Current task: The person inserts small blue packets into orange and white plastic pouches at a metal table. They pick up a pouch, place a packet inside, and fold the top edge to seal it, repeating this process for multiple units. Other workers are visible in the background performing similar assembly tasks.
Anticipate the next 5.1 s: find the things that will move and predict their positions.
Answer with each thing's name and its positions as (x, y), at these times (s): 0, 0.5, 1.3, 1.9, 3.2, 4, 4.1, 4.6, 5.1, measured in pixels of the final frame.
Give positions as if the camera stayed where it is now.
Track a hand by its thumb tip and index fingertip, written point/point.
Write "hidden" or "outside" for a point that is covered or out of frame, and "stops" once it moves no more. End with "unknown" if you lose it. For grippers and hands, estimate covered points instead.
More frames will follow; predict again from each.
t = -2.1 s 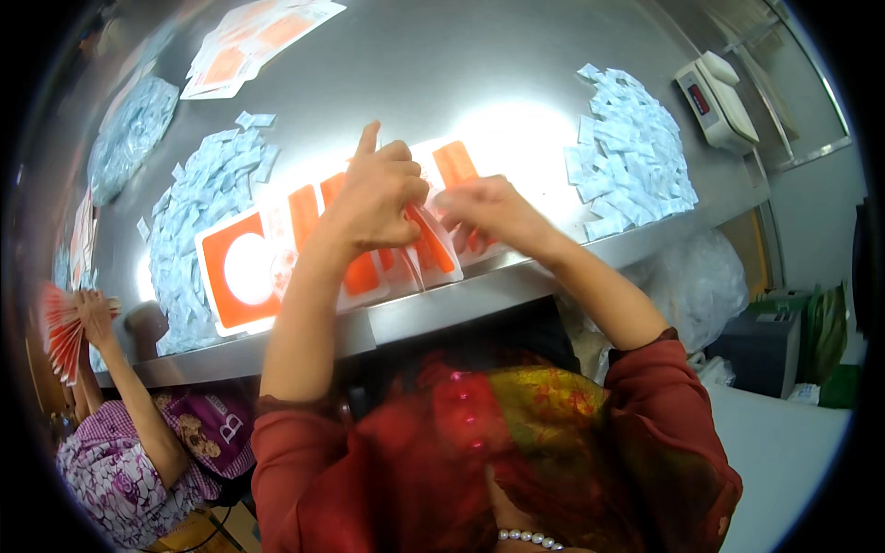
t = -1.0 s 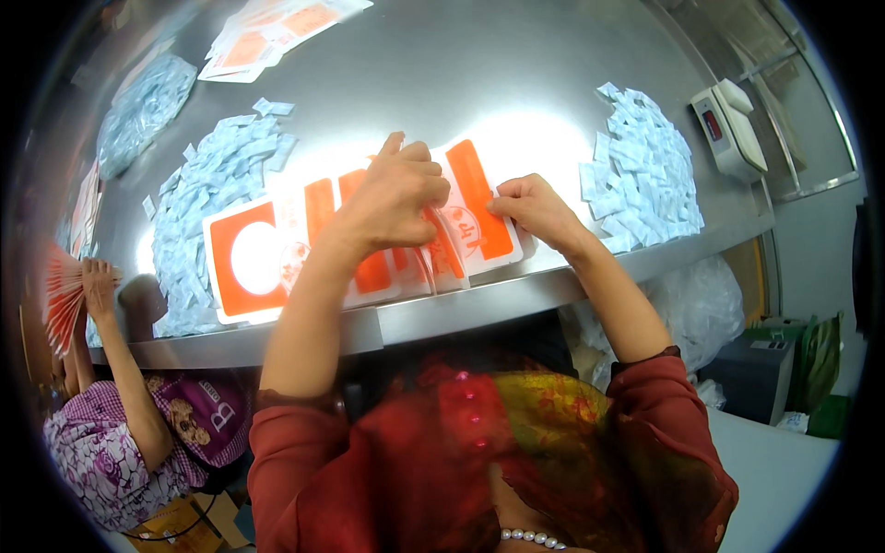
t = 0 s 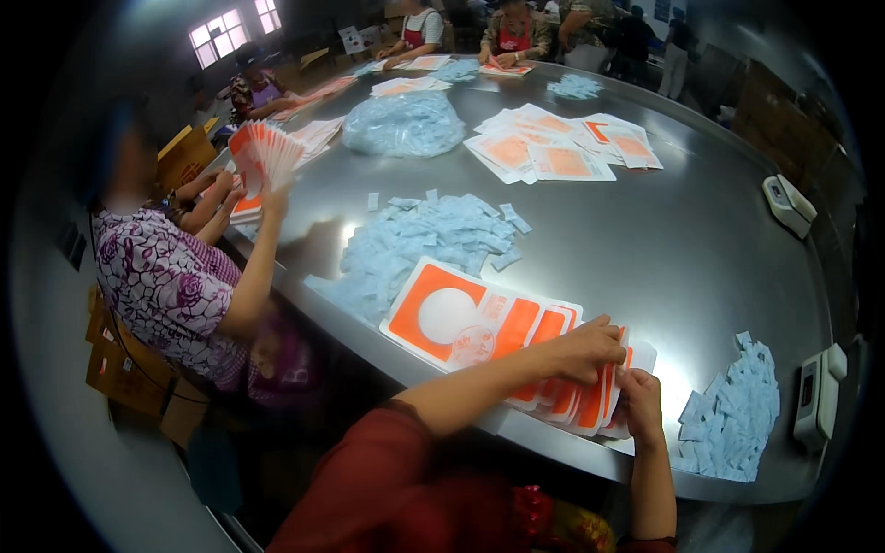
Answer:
fanned stack of orange and white pouches: (498, 339) (522, 359) (539, 373) (538, 370) (538, 378) stops
orange and white plastic pouch: (603, 383) (622, 405) (633, 419) (633, 430) (627, 424) (621, 445) (622, 446) hidden hidden
left hand: (595, 370)/(610, 367) (594, 378)/(597, 379) (589, 400)/(599, 384) (596, 401)/(595, 384) (605, 397)/(636, 373) (591, 413)/(597, 390) (593, 413)/(597, 390) (594, 411)/(597, 390) (597, 409)/(604, 389)
right hand: (620, 367)/(612, 379) (628, 384)/(628, 387) (628, 380)/(624, 375) (713, 381)/(723, 383) (623, 384)/(617, 363) (638, 393)/(644, 393) (641, 392)/(650, 388) (632, 390)/(628, 400) (627, 398)/(631, 410)

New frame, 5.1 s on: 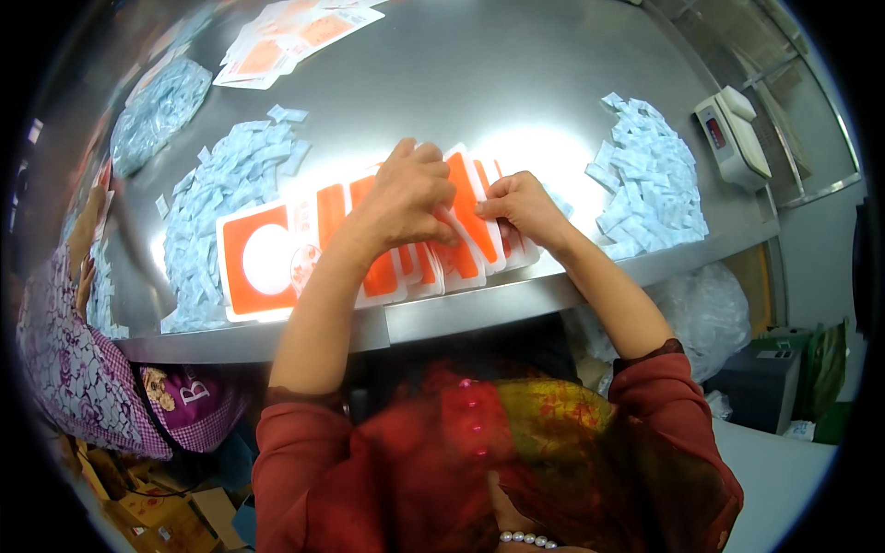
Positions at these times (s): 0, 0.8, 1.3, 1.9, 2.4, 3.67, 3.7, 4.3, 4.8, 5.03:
fanned stack of orange and white pouches: (359, 241) (343, 237) (332, 232) (321, 219) (326, 216) (318, 227) (317, 226) (316, 227) (319, 214) (323, 221)
orange and white plastic pouch: (470, 214) (453, 233) (438, 219) (434, 189) (430, 183) (405, 184) (403, 184) (401, 179) (390, 195) (401, 215)
small blue packet: (557, 202) (557, 202) (557, 202) (557, 202) hidden (426, 162) (424, 165) hidden hidden hidden
left hand: (448, 237)/(436, 210) (438, 230)/(443, 213) (417, 215)/(429, 193) (398, 217)/(398, 203) (403, 212)/(387, 192) (391, 203)/(380, 194) (392, 203)/(380, 194) (390, 204)/(381, 177) (391, 189)/(416, 140) (376, 207)/(386, 187)
right hand: (482, 209)/(496, 220) (452, 220)/(465, 227) (450, 201)/(446, 208) (467, 187)/(473, 190) (489, 187)/(500, 176) (427, 174)/(436, 162) (425, 175)/(434, 164) (426, 163)/(432, 173) (403, 191)/(404, 191) (435, 165)/(450, 183)

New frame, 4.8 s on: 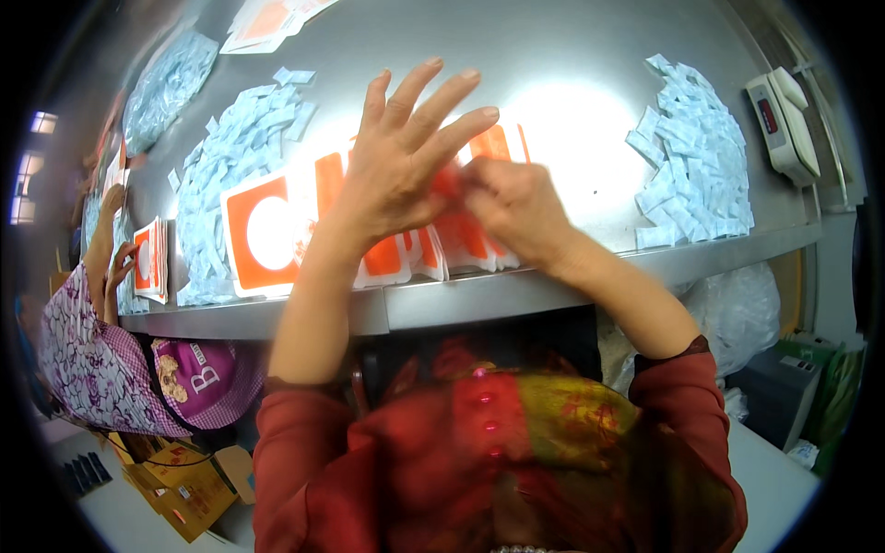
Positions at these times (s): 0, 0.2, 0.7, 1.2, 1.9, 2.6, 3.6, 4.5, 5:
fanned stack of orange and white pouches: (359, 221) (362, 220) (357, 213) (358, 212) (362, 211) (348, 207) (327, 207) (341, 202) (361, 206)
orange and white plastic pouch: (456, 207) (463, 221) (465, 224) (472, 226) hidden hidden hidden hidden hidden
orange and white plastic pouch: (487, 149) (487, 149) (487, 149) (485, 180) (490, 180) (487, 198) (446, 184) (463, 147) (484, 164)
left hand: (446, 177)/(484, 125) (425, 196)/(439, 174) (431, 199)/(437, 179) (434, 201)/(445, 178) (446, 192)/(448, 185) (443, 187)/(485, 144) (444, 187)/(456, 165) (427, 195)/(432, 167) (484, 226)/(474, 172)
right hand: (465, 188)/(465, 185) (508, 159)/(520, 175) (521, 164)/(541, 159) (515, 164)/(521, 167) (509, 189)/(525, 204) (480, 165)/(478, 171) (479, 168)/(486, 185) (502, 144)/(495, 152) (503, 180)/(493, 167)

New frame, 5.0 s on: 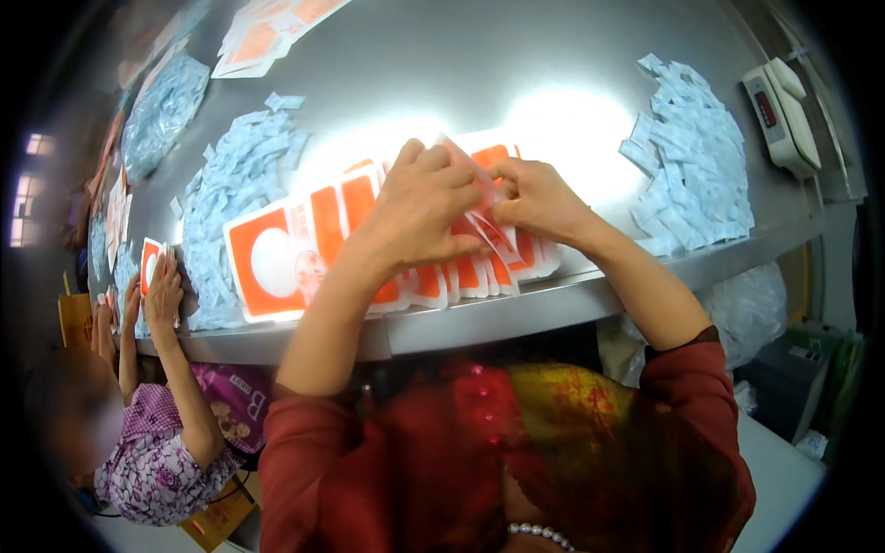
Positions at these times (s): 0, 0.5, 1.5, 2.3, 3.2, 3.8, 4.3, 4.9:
fanned stack of orange and white pouches: (365, 243) (383, 240) (362, 248) (370, 244) (361, 250) (368, 248) stops
orange and white plastic pouch: (480, 205) (485, 201) (487, 202) (486, 240) hidden hidden hidden hidden
orange and white plastic pouch: hidden hidden hidden (499, 207) (490, 213) (483, 226) (490, 222) (494, 221)
left hand: (484, 254)/(471, 201) (466, 251)/(434, 210) (480, 241)/(455, 207) (469, 233)/(456, 203) (467, 232)/(459, 201) (463, 225)/(466, 187) (466, 224)/(469, 194) (465, 222)/(472, 207)
right hand: (500, 206)/(490, 191) (522, 181)/(518, 173) (517, 161)/(526, 136) (533, 141)/(534, 149) (505, 183)/(518, 195) (474, 187)/(498, 203) (494, 200)/(501, 205) (489, 182)/(492, 193)

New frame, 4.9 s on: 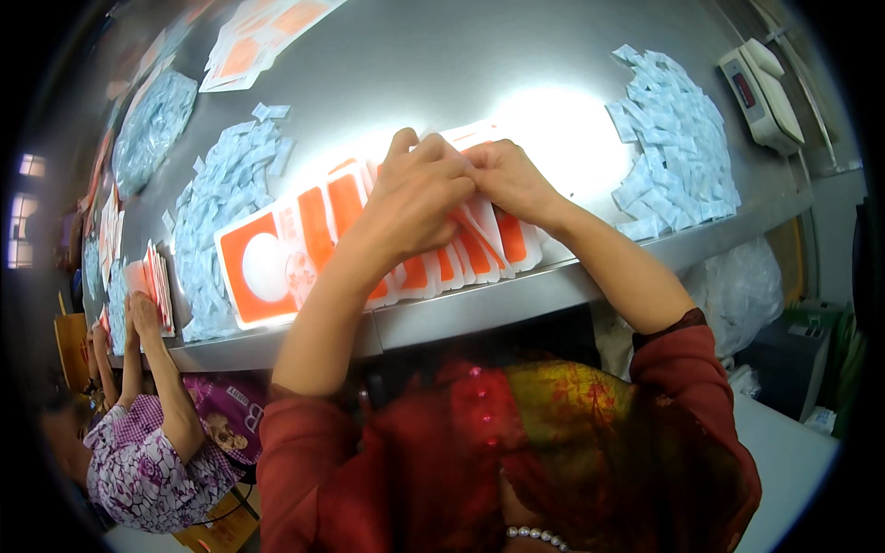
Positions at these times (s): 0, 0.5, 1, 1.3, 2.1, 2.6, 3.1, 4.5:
orange and white plastic pouch: (472, 210) (463, 203) (465, 202) (458, 204) (441, 225) (451, 234) (455, 234) hidden
orange and white plastic pouch: hidden hidden hidden hidden (470, 177) (470, 177) (477, 208) (462, 207)
small blue packet: hidden hidden hidden (613, 152) (449, 206) hidden hidden hidden
left hand: (445, 215)/(450, 199) (425, 226)/(416, 210) (425, 218)/(418, 209) (428, 219)/(419, 210) (438, 213)/(445, 178) (422, 207)/(416, 201) (424, 208)/(418, 202) (426, 214)/(442, 185)
right hand: (466, 174)/(471, 186) (491, 187)/(488, 187) (633, 183)/(622, 170) (622, 170)/(625, 162) (454, 216)/(454, 216) (502, 156)/(513, 148) (496, 177)/(500, 155) (476, 212)/(503, 222)

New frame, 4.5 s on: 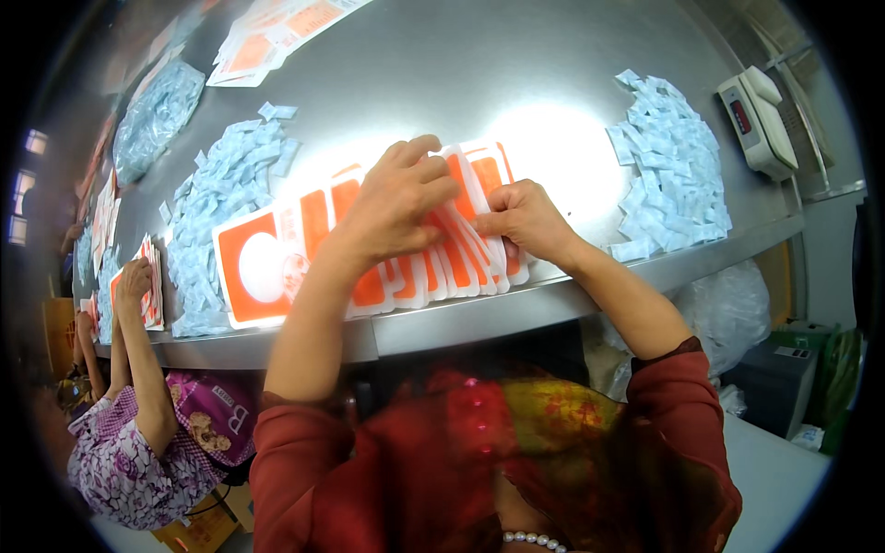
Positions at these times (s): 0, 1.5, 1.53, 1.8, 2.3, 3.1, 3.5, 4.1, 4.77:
orange and white plastic pouch: (467, 218) (479, 215) (478, 215) (471, 222) (475, 223) (467, 220) (466, 221) (466, 235) (468, 244)
left hand: (429, 224)/(448, 197) (432, 219)/(445, 213) (430, 218)/(442, 212) (437, 219)/(454, 215) (432, 228)/(437, 221) (429, 232)/(430, 226) (434, 227)/(432, 222) (436, 227)/(451, 211) (436, 227)/(441, 217)
right hand: (478, 225)/(504, 236) (491, 205)/(501, 220) (493, 200)/(505, 215) (485, 202)/(498, 215) (488, 212)/(487, 204) (615, 139)/(613, 128) (507, 184)/(503, 159) (464, 226)/(465, 224) (650, 178)/(656, 179)

